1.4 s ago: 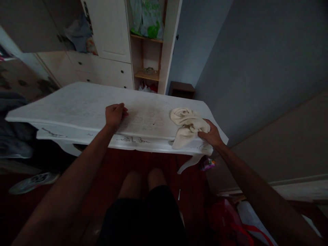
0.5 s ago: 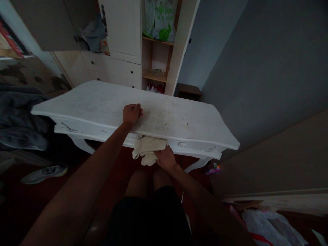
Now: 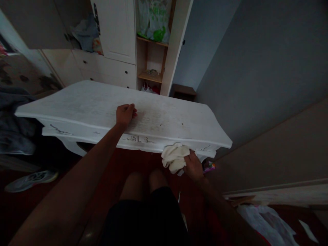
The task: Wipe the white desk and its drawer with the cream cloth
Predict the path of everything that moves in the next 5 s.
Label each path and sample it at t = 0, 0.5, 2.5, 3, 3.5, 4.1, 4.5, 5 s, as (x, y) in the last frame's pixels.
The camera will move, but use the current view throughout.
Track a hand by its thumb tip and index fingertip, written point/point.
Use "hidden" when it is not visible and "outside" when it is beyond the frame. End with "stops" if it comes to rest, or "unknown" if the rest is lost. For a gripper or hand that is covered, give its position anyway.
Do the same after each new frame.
cream cloth: (175, 156) (196, 154) (201, 154) (161, 154) (136, 151) (171, 159) (200, 163) (220, 152)
right hand: (188, 164)/(183, 154) (201, 158)/(202, 150) (208, 159)/(211, 152) (171, 155)/(170, 149) (145, 155)/(145, 143) (179, 164)/(177, 154) (208, 167)/(208, 155) (231, 155)/(238, 143)

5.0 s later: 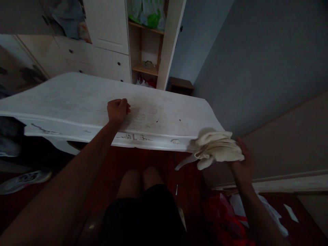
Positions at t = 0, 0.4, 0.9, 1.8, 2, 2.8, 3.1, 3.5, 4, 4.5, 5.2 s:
cream cloth: (217, 148) (210, 107) (175, 112) stops
white desk drawer: (173, 143) (173, 143) (173, 143) (173, 143) (173, 143) (173, 143) (173, 143) (173, 143) (175, 144) (180, 150) (182, 168)
right hand: (229, 152)/(236, 139) (216, 113)/(233, 98) (181, 123)/(186, 106) (210, 111)/(209, 122) (210, 112)/(209, 121) (210, 114)/(208, 122) (212, 121)/(210, 132) (182, 145)/(176, 150) (177, 140)/(173, 144) (179, 152)/(174, 157) (184, 192)/(175, 200)

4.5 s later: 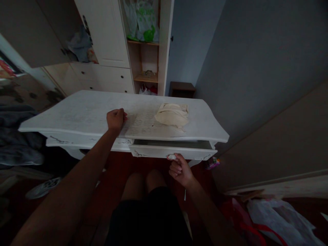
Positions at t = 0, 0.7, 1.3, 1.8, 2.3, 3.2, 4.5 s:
cream cloth: (172, 115) (172, 115) (172, 115) (172, 115) (179, 117) (158, 149) (163, 145)
white desk drawer: (173, 151) (174, 167) (173, 172) (173, 172) (174, 172) (174, 173) (172, 179)
left hand: (123, 109)/(126, 115) (123, 109)/(126, 115) (124, 111)/(127, 116) (157, 108)/(146, 102) (182, 119)/(180, 108) (154, 152)/(155, 145) (159, 138)/(159, 131)
right hand: (174, 154)/(170, 159) (179, 192)/(171, 200) (180, 202)/(173, 207) (179, 201)/(172, 203) (181, 200)/(173, 204) (180, 203)/(171, 208) (171, 208)/(168, 202)

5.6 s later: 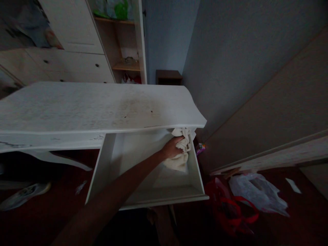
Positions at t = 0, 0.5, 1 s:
cream cloth: (178, 150) (183, 178) (181, 175)
left hand: (183, 151)/(187, 137) (180, 189)/(183, 188) (201, 189)/(193, 174)
right hand: (148, 197)/(147, 194) (151, 200)/(150, 210) (151, 199)/(151, 208)

